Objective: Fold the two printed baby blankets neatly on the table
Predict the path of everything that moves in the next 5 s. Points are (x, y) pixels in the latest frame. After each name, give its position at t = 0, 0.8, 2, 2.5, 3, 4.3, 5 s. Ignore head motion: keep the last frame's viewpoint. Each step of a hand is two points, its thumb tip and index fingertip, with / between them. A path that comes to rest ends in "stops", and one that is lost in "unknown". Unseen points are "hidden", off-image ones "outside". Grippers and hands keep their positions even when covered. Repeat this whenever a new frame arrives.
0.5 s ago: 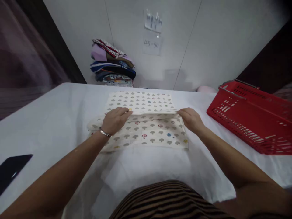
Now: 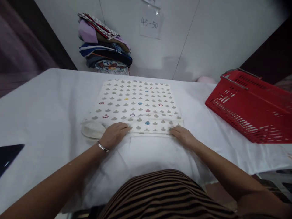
cream printed baby blanket: (137, 108) (136, 110) (137, 111) (133, 111) stops
left hand: (126, 130)/(130, 129) (127, 135)/(130, 134) (148, 135)/(148, 135) (145, 135)/(147, 135) (144, 135)/(148, 134) (147, 142)/(149, 139) (148, 142)/(147, 143)
right hand: (174, 133)/(169, 132) (177, 137)/(171, 135) (164, 136)/(160, 136) (183, 129)/(179, 127) (182, 132)/(186, 136) (157, 126)/(153, 123) (129, 123)/(126, 114)

